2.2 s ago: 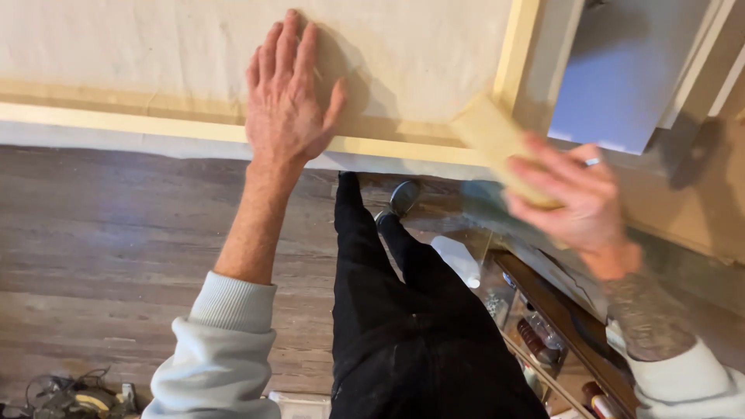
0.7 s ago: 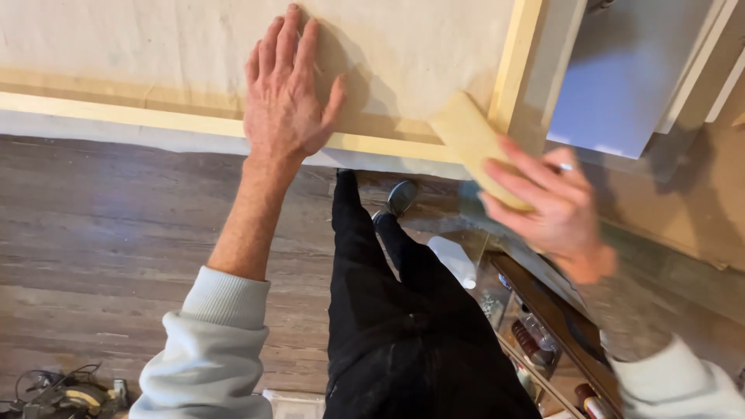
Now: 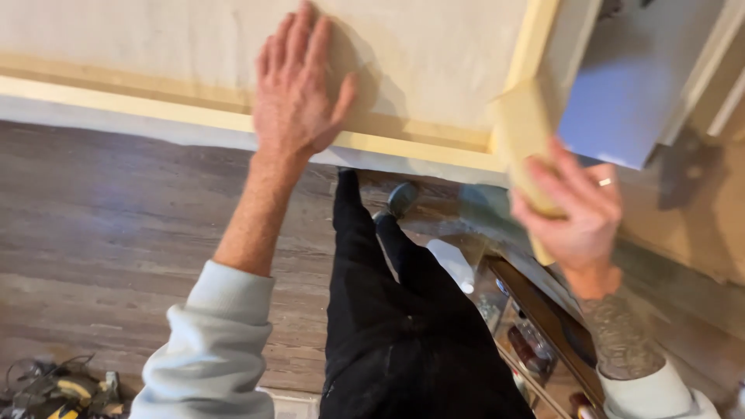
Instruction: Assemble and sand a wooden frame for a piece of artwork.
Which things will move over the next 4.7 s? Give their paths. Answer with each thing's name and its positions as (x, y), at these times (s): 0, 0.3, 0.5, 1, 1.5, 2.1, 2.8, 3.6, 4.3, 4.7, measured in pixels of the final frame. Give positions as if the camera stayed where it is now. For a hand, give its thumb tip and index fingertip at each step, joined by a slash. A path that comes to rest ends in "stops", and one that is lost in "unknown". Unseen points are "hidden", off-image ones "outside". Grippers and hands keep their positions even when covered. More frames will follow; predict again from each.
yellow sanding block: (532, 163) (536, 164) (495, 179) (525, 153) (524, 169) (518, 177) (535, 156) (497, 178) (534, 163) (503, 140)
right hand: (503, 191)/(517, 165) (504, 193)/(516, 167) (493, 197)/(504, 173) (505, 186)/(521, 160) (504, 197)/(515, 171) (500, 199)/(507, 175) (508, 187)/(518, 163) (497, 200)/(506, 173) (507, 189)/(517, 168) (496, 176)/(508, 153)

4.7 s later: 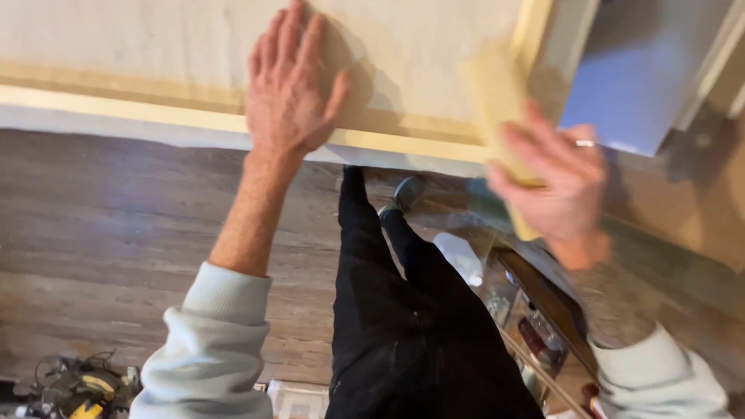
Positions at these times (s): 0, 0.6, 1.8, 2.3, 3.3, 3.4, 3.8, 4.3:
yellow sanding block: (505, 135) (512, 135) (521, 139) (503, 158) (519, 134) (487, 144) (512, 148) (486, 152)
right hand: (500, 171)/(511, 148) (497, 172)/(509, 149) (502, 173)/(509, 152) (497, 189)/(499, 173) (503, 171)/(510, 150) (497, 177)/(503, 156) (505, 184)/(507, 168) (493, 173)/(499, 152)

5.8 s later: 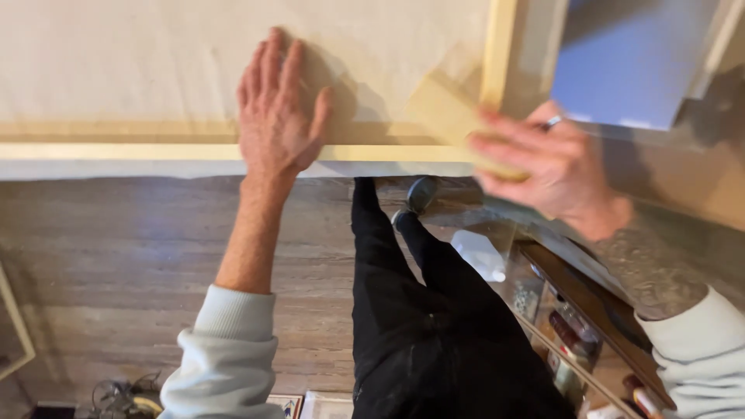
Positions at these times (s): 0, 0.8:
yellow sanding block: (475, 135) (512, 130)
right hand: (491, 165)/(489, 148) (511, 173)/(509, 155)

